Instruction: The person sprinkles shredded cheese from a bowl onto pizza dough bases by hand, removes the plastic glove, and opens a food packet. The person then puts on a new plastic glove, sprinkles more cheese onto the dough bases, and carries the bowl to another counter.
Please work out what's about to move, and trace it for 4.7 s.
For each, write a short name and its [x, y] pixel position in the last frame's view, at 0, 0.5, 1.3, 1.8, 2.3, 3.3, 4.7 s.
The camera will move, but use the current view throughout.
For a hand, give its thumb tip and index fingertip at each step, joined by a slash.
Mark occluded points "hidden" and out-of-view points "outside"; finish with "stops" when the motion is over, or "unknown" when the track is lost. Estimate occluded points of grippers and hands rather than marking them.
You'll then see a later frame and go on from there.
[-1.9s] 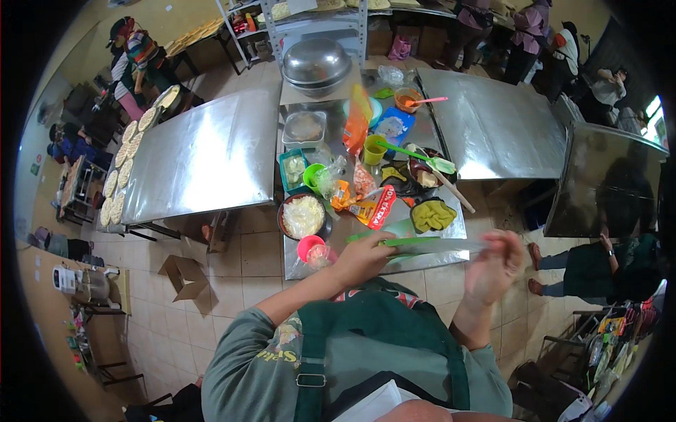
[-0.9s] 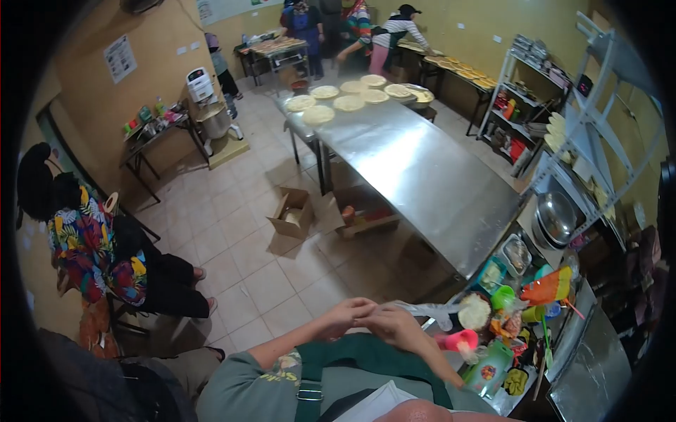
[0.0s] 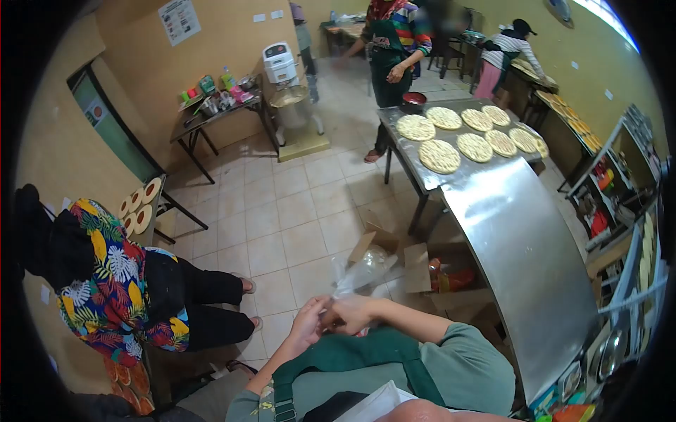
clear plastic glove: [354, 280] [302, 213] [212, 173] [209, 147] [212, 120] [300, 63] hidden
red and black bowl: [414, 102] [414, 102] [414, 102] [414, 102] [414, 102] [414, 102] [422, 120]
left hand: [326, 300]/[329, 300] [281, 231]/[288, 229] [211, 172]/[214, 172] [207, 152]/[209, 156] [209, 125]/[210, 126] [294, 71]/[295, 69] [391, 65]/[395, 68]
right hand: [339, 331]/[333, 329] [278, 245]/[276, 244] [210, 170]/[212, 165] [211, 140]/[211, 140] [216, 118]/[217, 116] [303, 62]/[305, 62] [410, 113]/[415, 121]

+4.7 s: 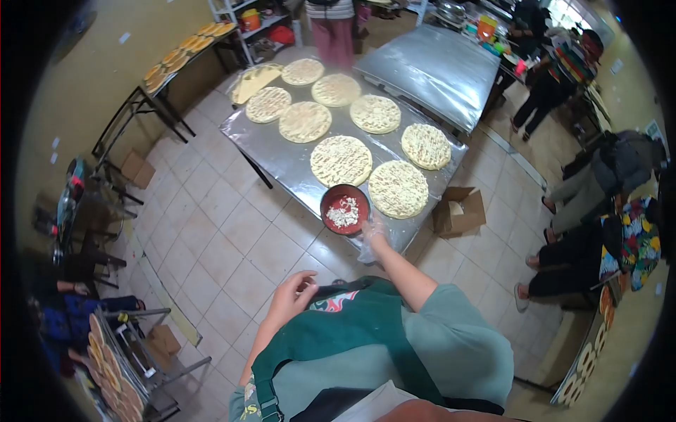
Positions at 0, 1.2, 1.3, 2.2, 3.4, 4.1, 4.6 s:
red and black bowl: [344, 209] [246, 186] [240, 189] [240, 142] [234, 138] [237, 117] [247, 131]
left hand: [314, 287]/[315, 277] [224, 183]/[230, 167] [218, 184]/[224, 169] [220, 122]/[227, 131] [216, 121]/[224, 132] [225, 108]/[225, 101] [230, 113]/[233, 119]
right hand: [362, 222]/[380, 206] [229, 196]/[234, 193] [225, 196]/[228, 192] [243, 122]/[245, 120] [311, 105]/[317, 103] [242, 119]/[243, 117] [256, 108]/[254, 109]

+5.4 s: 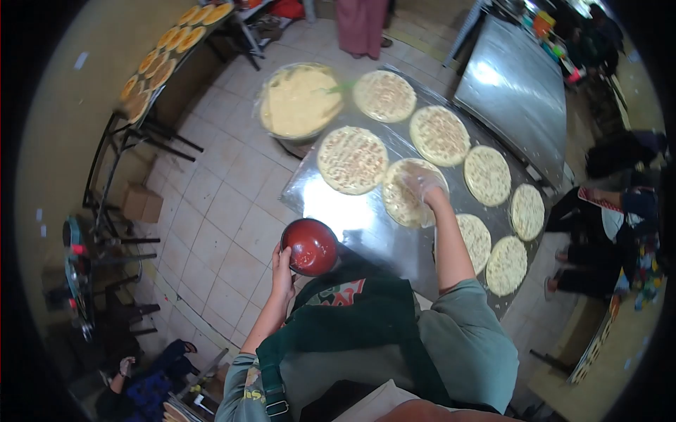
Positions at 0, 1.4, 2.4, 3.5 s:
red and black bowl: [309, 247] outside outside outside
left hand: [287, 249]/[281, 245] outside outside outside
right hand: [409, 176]/[412, 170] [251, 311]/[244, 316] outside outside

